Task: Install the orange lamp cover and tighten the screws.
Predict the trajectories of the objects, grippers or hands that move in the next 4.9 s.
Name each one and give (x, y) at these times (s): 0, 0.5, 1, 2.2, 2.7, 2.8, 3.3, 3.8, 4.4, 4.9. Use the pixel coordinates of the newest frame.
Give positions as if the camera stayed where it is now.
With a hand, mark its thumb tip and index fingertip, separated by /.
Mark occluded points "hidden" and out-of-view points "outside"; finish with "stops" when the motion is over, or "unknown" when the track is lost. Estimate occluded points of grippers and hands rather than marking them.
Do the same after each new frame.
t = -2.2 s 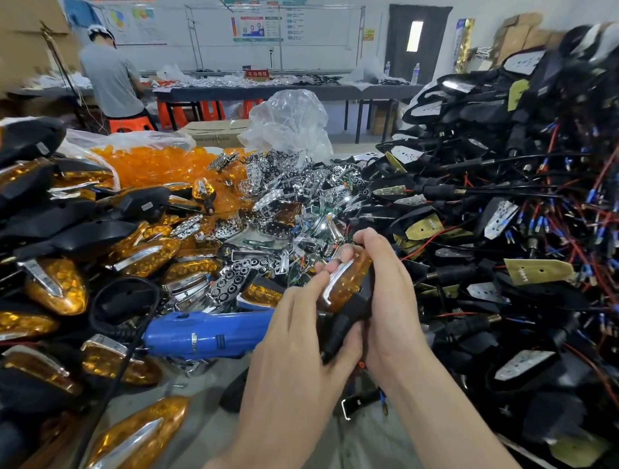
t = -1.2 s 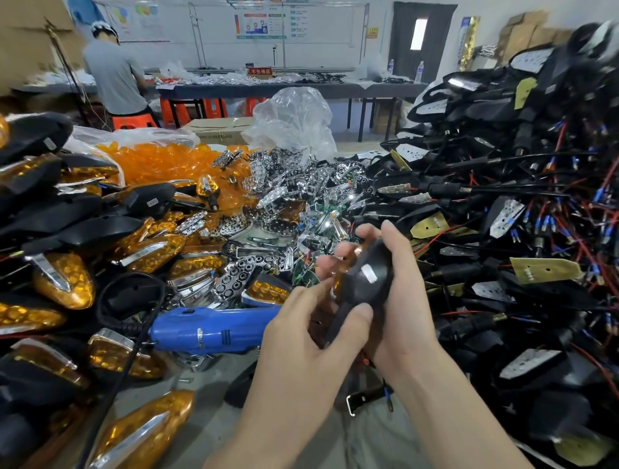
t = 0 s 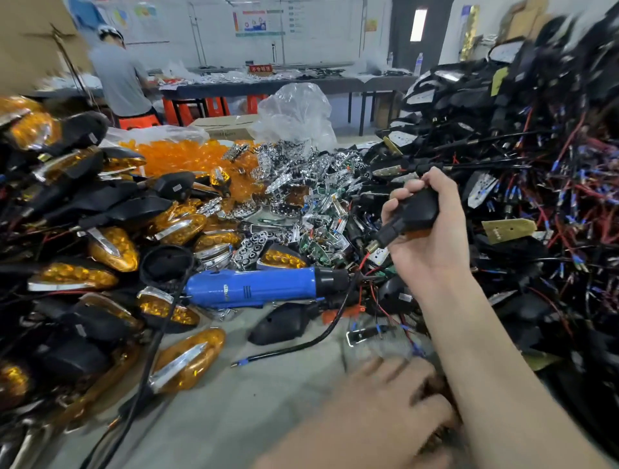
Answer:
black turn signal with orange cover: (414, 213) (381, 188) (386, 183) (412, 165) (397, 165) (397, 166) (397, 171) (387, 172) (371, 176) (400, 186)
blue electric screwdriver: (266, 286) (266, 286) (266, 286) (289, 238) (286, 240) (295, 240) (316, 236) (315, 237) (305, 254) (305, 254)
chrome multi-hole reflector: (440, 430) (398, 352) stops
left hand: (452, 460)/(444, 439) (393, 380)/(390, 383) (276, 237)/(296, 231) (262, 259)/(273, 261) (285, 267)/(271, 251) (289, 259)/(279, 248) (304, 262)/(307, 252) (296, 264)/(314, 252) (279, 286)/(298, 274) (252, 277)/(270, 275)
right hand: (422, 170)/(419, 177) (388, 145)/(388, 160) (391, 148)/(389, 161) (423, 122)/(420, 141) (404, 130)/(398, 142) (404, 131)/(399, 143) (402, 137)/(398, 150) (390, 138)/(391, 152) (372, 142)/(372, 157) (401, 143)/(401, 153)

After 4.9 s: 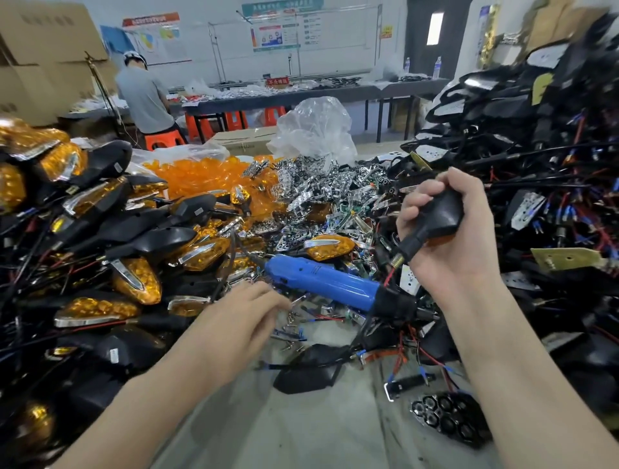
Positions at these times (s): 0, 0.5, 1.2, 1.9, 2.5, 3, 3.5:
black turn signal with orange cover: (437, 217) (431, 263) (418, 268) (408, 261) (407, 262) (379, 279) (439, 255)
blue electric screwdriver: (331, 284) (331, 284) (331, 284) (331, 284) (331, 284) (323, 279) (284, 218)
left hand: (276, 310)/(295, 307) (293, 313)/(313, 298) (296, 303)/(292, 305) (396, 243)/(417, 226) (357, 238)/(371, 204) (333, 265)/(335, 279) (284, 188)/(286, 203)
right hand: (437, 169)/(439, 182) (435, 210)/(430, 226) (431, 214)/(408, 239) (428, 215)/(386, 228) (438, 217)/(405, 236) (376, 226)/(358, 262) (453, 206)/(435, 230)

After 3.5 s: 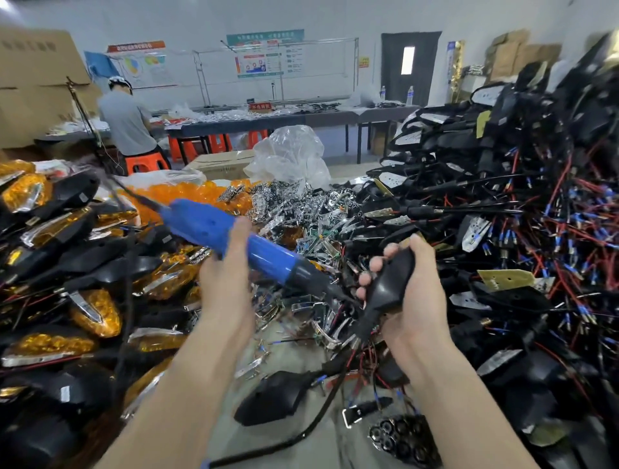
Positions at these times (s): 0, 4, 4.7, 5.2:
black turn signal with orange cover: (391, 280) (351, 307) (256, 224) (4, 79)
blue electric screwdriver: (247, 247) (233, 286) (259, 310) (259, 310)
left hand: (246, 218)/(250, 231) (214, 265)/(218, 272) (221, 231)/(264, 250) outside/(0, 143)
right hand: (404, 233)/(385, 257) (352, 266)/(344, 289) (233, 186)/(238, 186) (99, 47)/(92, 64)

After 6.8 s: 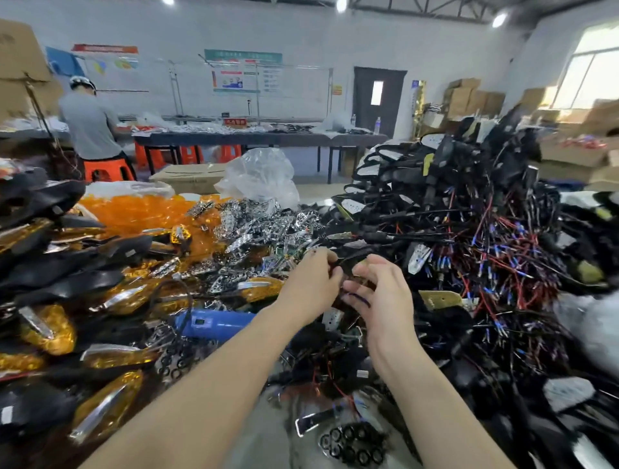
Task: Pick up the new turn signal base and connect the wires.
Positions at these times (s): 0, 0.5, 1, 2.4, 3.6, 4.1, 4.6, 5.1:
black turn signal base with white LED board: (339, 237) (339, 237) (345, 239) (346, 203) (344, 306) (340, 311) (341, 311) (335, 312)
left hand: (338, 265)/(335, 259) (326, 232)/(331, 221) (338, 244)/(336, 240) (360, 192)/(365, 181) (312, 344)/(309, 320) (306, 342)/(301, 327) (308, 340)/(298, 328) (312, 340)/(301, 317)
right hand: (363, 269)/(362, 256) (373, 261)/(369, 249) (376, 257)/(374, 244) (376, 208)/(341, 204) (364, 278)/(349, 278) (352, 284)/(340, 284) (351, 283)/(340, 284) (345, 285)/(332, 287)

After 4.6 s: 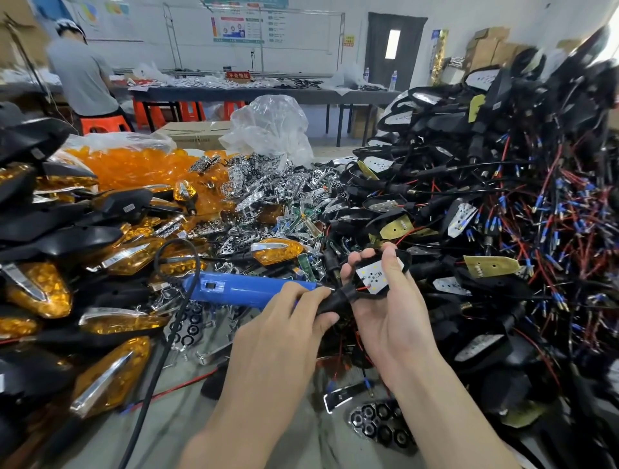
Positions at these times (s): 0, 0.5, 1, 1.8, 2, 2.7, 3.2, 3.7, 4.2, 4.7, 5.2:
black turn signal base with white LED board: (372, 277) (366, 279) (369, 279) (377, 280) (378, 280) (354, 286) (353, 288) (351, 290) (352, 285) (375, 278) (372, 279)
chrome multi-hole reflector: (382, 424) (382, 424) (382, 424) (382, 424) (382, 424) (382, 424) (382, 424) (382, 424) (382, 424) (390, 430) (347, 319)
left hand: (337, 309)/(323, 295) (342, 310)/(327, 282) (351, 312)/(337, 286) (344, 316)/(342, 285) (347, 319)/(344, 284) (349, 318)/(355, 282) (348, 324)/(355, 280) (347, 323)/(352, 281) (347, 318)/(351, 277) (400, 451)/(389, 416) (325, 331)/(335, 322)
right hand: (385, 245)/(371, 247) (378, 248)/(363, 250) (381, 246)/(369, 252) (385, 245)/(377, 248) (385, 246)/(377, 247) (369, 250)/(349, 257) (368, 251)/(345, 262) (364, 253)/(345, 261) (347, 255)/(332, 267) (373, 250)/(366, 255) (369, 248)/(363, 252)

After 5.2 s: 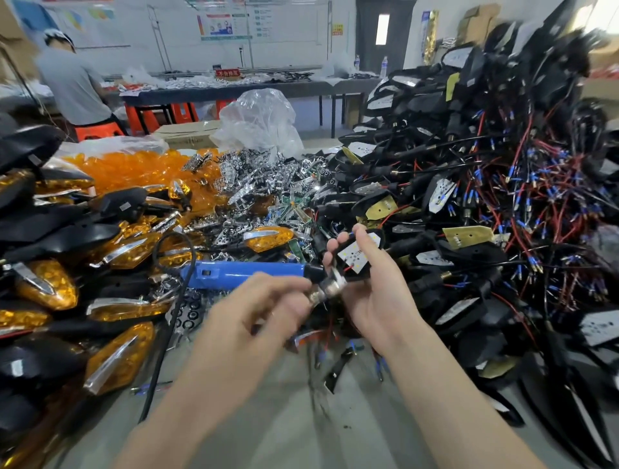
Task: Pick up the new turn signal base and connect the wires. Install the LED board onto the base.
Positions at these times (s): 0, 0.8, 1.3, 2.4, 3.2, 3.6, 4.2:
black turn signal base with white LED board: (356, 254) (348, 255) (349, 256) (336, 255) (337, 265) (335, 257) (331, 259)
chrome multi-hole reflector: (327, 287) (245, 255) (248, 251) (300, 262) (323, 255) stops
left hand: (303, 296)/(316, 289) (246, 255)/(257, 252) (244, 247)/(252, 228) (323, 289)/(313, 237) (325, 286)/(308, 238) (311, 273)/(315, 243) (310, 275)/(314, 241)
right hand: (352, 226)/(346, 230) (345, 227)/(340, 233) (343, 229)/(338, 231) (330, 231)/(328, 231) (340, 223)/(311, 235) (314, 243)/(318, 234) (312, 246)/(316, 234)

